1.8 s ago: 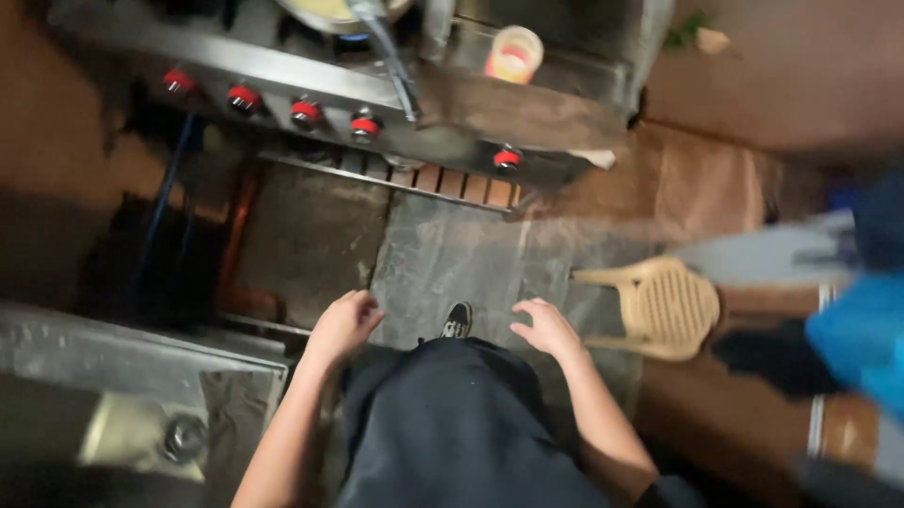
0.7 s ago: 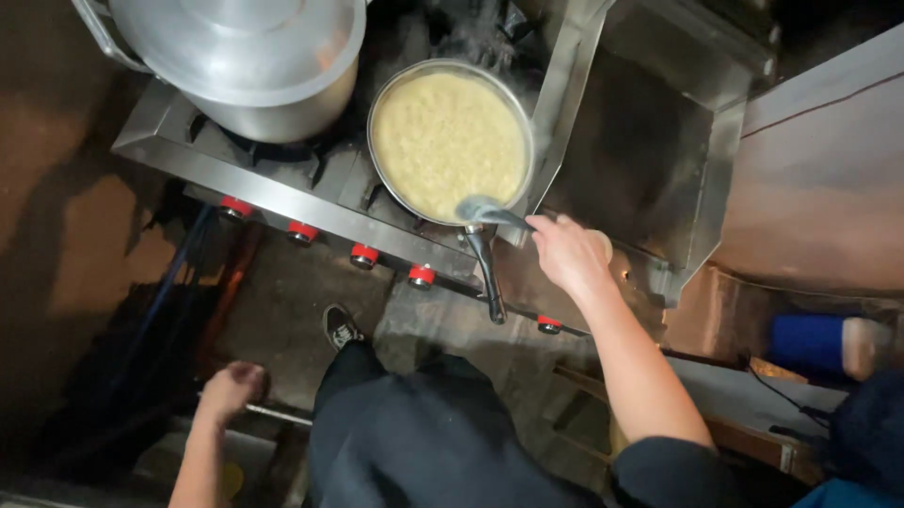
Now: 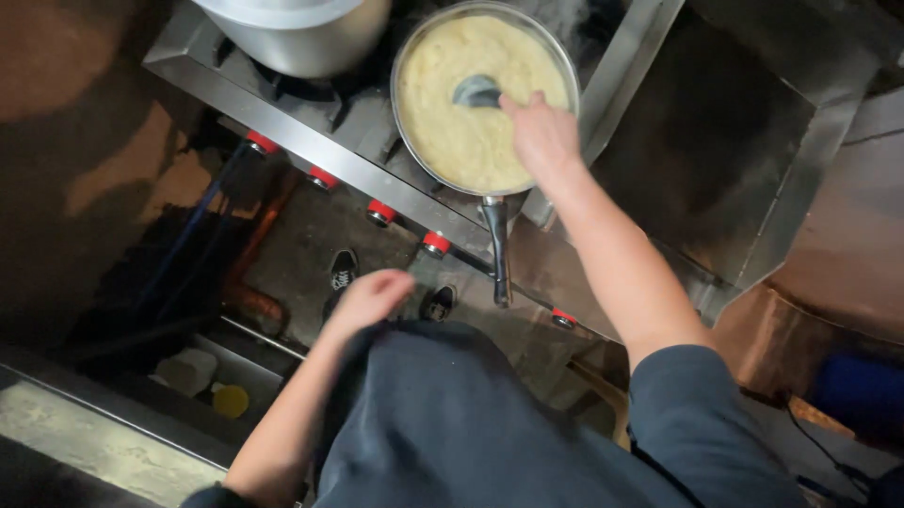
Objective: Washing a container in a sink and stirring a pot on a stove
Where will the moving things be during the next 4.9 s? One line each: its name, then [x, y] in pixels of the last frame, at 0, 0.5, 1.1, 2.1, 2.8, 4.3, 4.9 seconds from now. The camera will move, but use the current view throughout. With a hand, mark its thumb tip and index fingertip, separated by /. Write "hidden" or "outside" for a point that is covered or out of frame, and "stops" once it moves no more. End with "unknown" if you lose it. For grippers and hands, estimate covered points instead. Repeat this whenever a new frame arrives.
black-handled cooking spoon: [493, 97] [556, 92] [533, 150] [489, 91] [494, 134] [471, 70] [537, 55]
left hand: [407, 283]/[410, 285] [488, 245]/[494, 271] [420, 222]/[417, 253] [416, 220]/[408, 253] [418, 217]/[399, 250] [417, 219]/[406, 254] [417, 219]/[405, 256]
right hand: [532, 120]/[504, 98] [593, 111]/[573, 102] [571, 170]/[553, 161] [514, 120]/[503, 103] [545, 151]/[535, 150] [509, 78]/[492, 63] [573, 57]/[571, 59]

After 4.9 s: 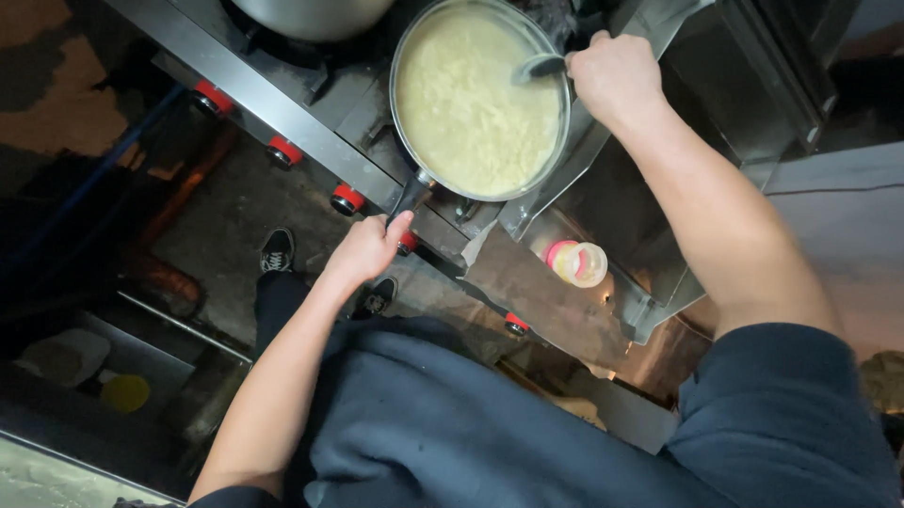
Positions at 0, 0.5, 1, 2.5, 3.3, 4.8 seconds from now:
black-handled cooking spoon: [551, 65] [555, 140] [546, 113] [462, 55] [528, 118] [551, 117]
right hand: [583, 75]/[579, 76] [573, 123]/[583, 125] [596, 123]/[600, 138] [480, 49]/[492, 50] [581, 121]/[553, 115] [587, 103]/[568, 103]

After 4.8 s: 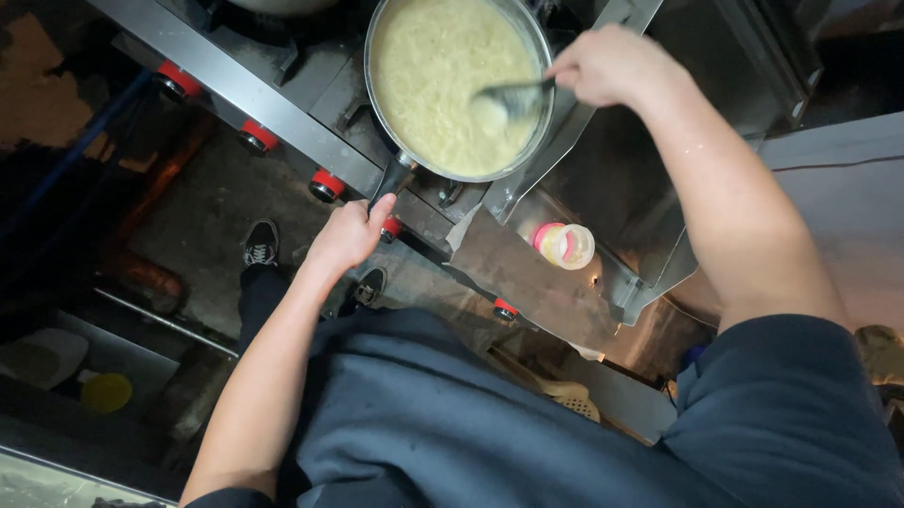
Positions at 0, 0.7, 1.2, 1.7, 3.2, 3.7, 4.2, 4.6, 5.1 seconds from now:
black-handled cooking spoon: [528, 93] [542, 72] [524, 140] [477, 72] [478, 103] [448, 129] [441, 126] [469, 55] [427, 96]
frying pan of yellow sauce: [459, 82] [460, 85] [462, 85] [464, 86] [468, 77] [460, 58] stops
left hand: [392, 196]/[370, 237] [394, 196]/[373, 238] [396, 195]/[374, 236] [395, 200]/[383, 232] [325, 244]/[323, 239] [370, 176]/[373, 220] [359, 157]/[359, 204] stops
right hand: [564, 77]/[546, 79] [580, 64]/[571, 65] [552, 129]/[553, 144] [519, 93]/[516, 92] [503, 146]/[498, 123] [454, 172]/[460, 147] [437, 175]/[449, 146] [476, 104]/[479, 75] [431, 141]/[434, 144]

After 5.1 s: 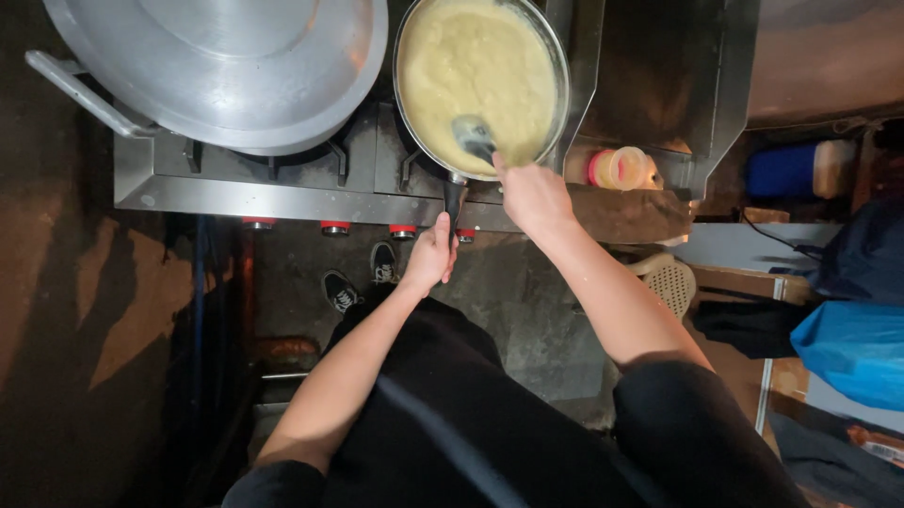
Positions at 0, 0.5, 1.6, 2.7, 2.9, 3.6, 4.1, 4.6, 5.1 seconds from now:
black-handled cooking spoon: [483, 148] [492, 81] [547, 69] [463, 116] [501, 131] [518, 109] [523, 173] [503, 91] [488, 132]
right hand: [508, 185]/[505, 180] [535, 103]/[509, 89] [578, 83]/[571, 92] [510, 117]/[498, 126] [538, 133]/[518, 130] [537, 117]/[533, 109] [554, 208]/[530, 179] [525, 131]/[513, 102] [516, 168]/[514, 178]

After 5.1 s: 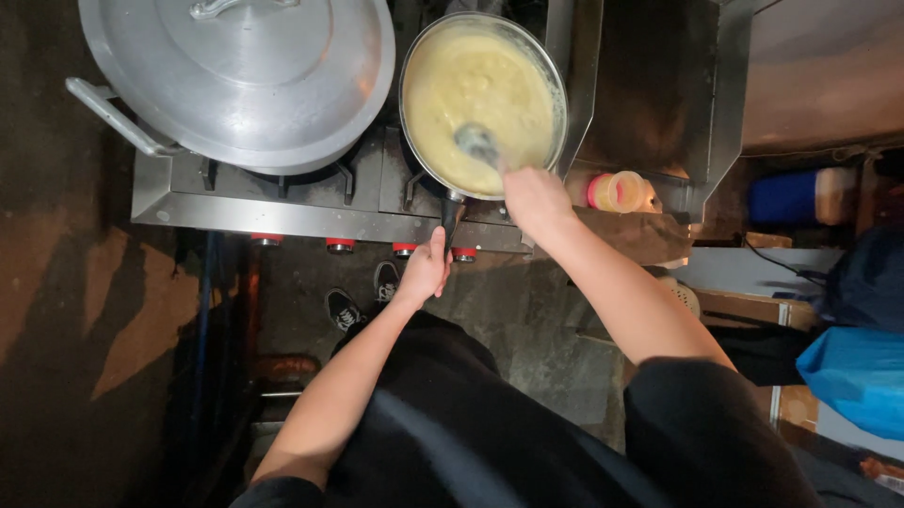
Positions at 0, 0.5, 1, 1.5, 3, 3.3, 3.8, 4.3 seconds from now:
black-handled cooking spoon: [487, 152] [475, 175] [462, 102] [483, 171] [561, 142] [540, 140] [535, 171] [523, 144]
right hand: [514, 187]/[513, 196] [503, 206]/[496, 198] [491, 137]/[477, 117] [520, 204]/[506, 191] [595, 146]/[581, 146] [574, 158]/[559, 150] [560, 209]/[551, 199] [534, 171]/[531, 156]

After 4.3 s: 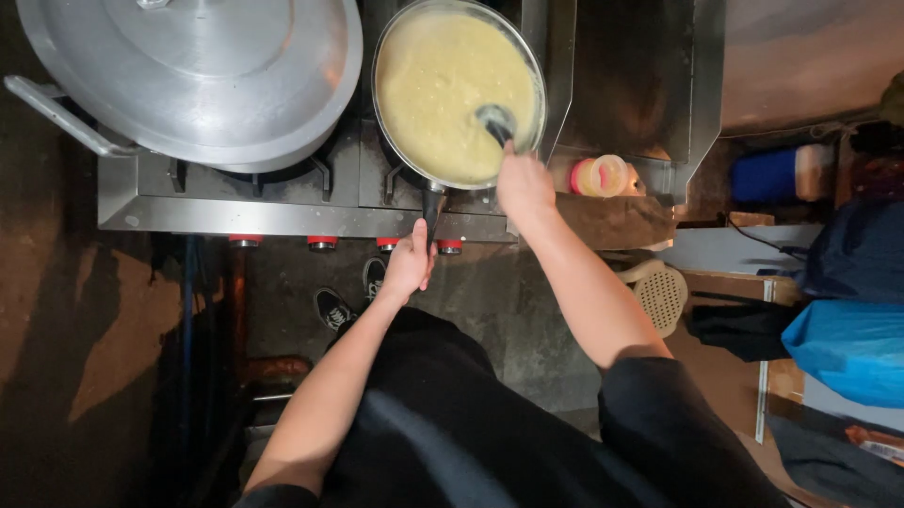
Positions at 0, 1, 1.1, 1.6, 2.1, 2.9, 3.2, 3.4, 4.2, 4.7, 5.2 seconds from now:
black-handled cooking spoon: [501, 134] [476, 167] [482, 150] [481, 86] [489, 165] [461, 133] [450, 86] [445, 108] [446, 165] [440, 85] [466, 131]
right hand: [513, 161]/[510, 146] [500, 201]/[495, 197] [502, 181]/[498, 172] [499, 116]/[496, 118] [517, 201]/[515, 205] [484, 166]/[475, 150] [474, 119]/[469, 112] [477, 146]/[474, 149] [475, 202]/[466, 194] [471, 116]/[457, 98] [501, 166]/[494, 168]

